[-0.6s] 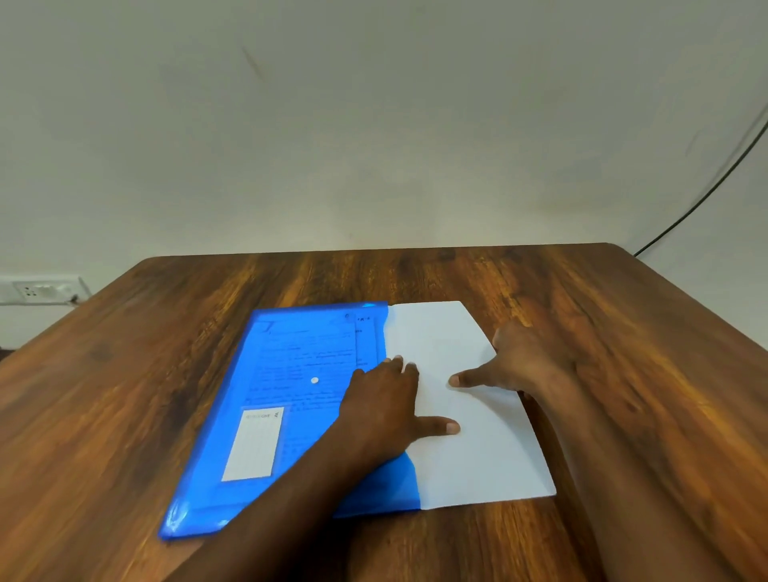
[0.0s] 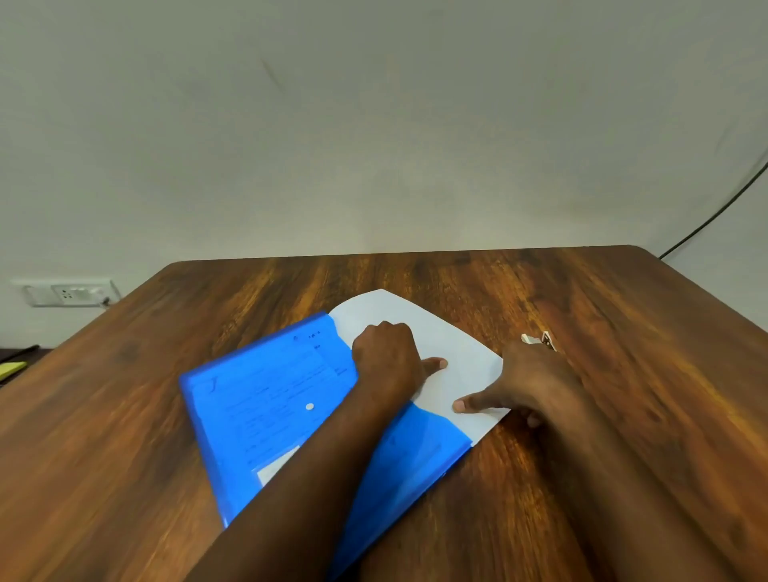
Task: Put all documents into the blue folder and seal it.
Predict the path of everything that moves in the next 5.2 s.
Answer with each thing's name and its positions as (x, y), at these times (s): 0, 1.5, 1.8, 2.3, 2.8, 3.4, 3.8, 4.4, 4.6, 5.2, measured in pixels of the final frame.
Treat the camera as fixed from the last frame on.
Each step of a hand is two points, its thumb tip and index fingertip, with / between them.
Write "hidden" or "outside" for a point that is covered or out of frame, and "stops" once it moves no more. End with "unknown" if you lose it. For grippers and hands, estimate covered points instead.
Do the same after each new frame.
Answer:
blue document folder with white flap: (324, 414) (403, 423) (401, 421) (394, 422) (395, 425) (394, 428) (393, 431) stops
left hand: (442, 357)/(396, 348) (299, 355)/(294, 333) (294, 342)/(286, 325) (293, 351)/(297, 343) (296, 383)/(305, 366) (384, 403)/(391, 401) (381, 412)/(388, 408) (379, 418)/(394, 409) (377, 418)/(396, 407) (364, 430)/(369, 403)
right hand: (455, 401)/(499, 375) (470, 350)/(492, 317) (486, 323)/(501, 317) (457, 330)/(468, 321) (397, 395)/(392, 385) (402, 401)/(395, 399) (402, 413)/(392, 410) (405, 420)/(394, 420) (406, 425)/(391, 420) (404, 431)/(406, 410)

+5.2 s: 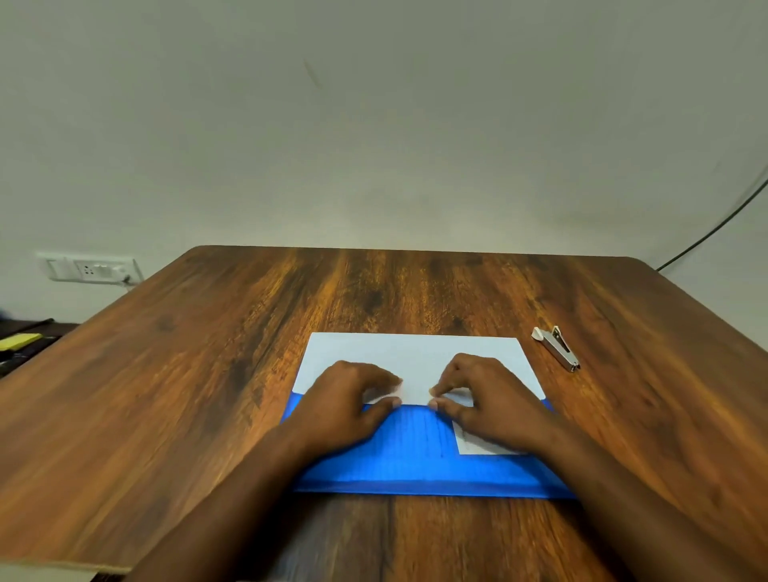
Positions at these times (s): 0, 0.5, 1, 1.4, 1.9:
blue document folder with white flap: (418, 403) (419, 401) (420, 402) (416, 357) (412, 293)
left hand: (396, 398)/(398, 376) (329, 366)/(292, 376) (332, 371)/(302, 379) (326, 332)/(307, 333) (345, 272)/(333, 272)
right hand: (430, 401)/(431, 385) (482, 387)/(526, 358) (484, 390)/(520, 367) (492, 332)/(523, 316) (464, 278)/(488, 266)

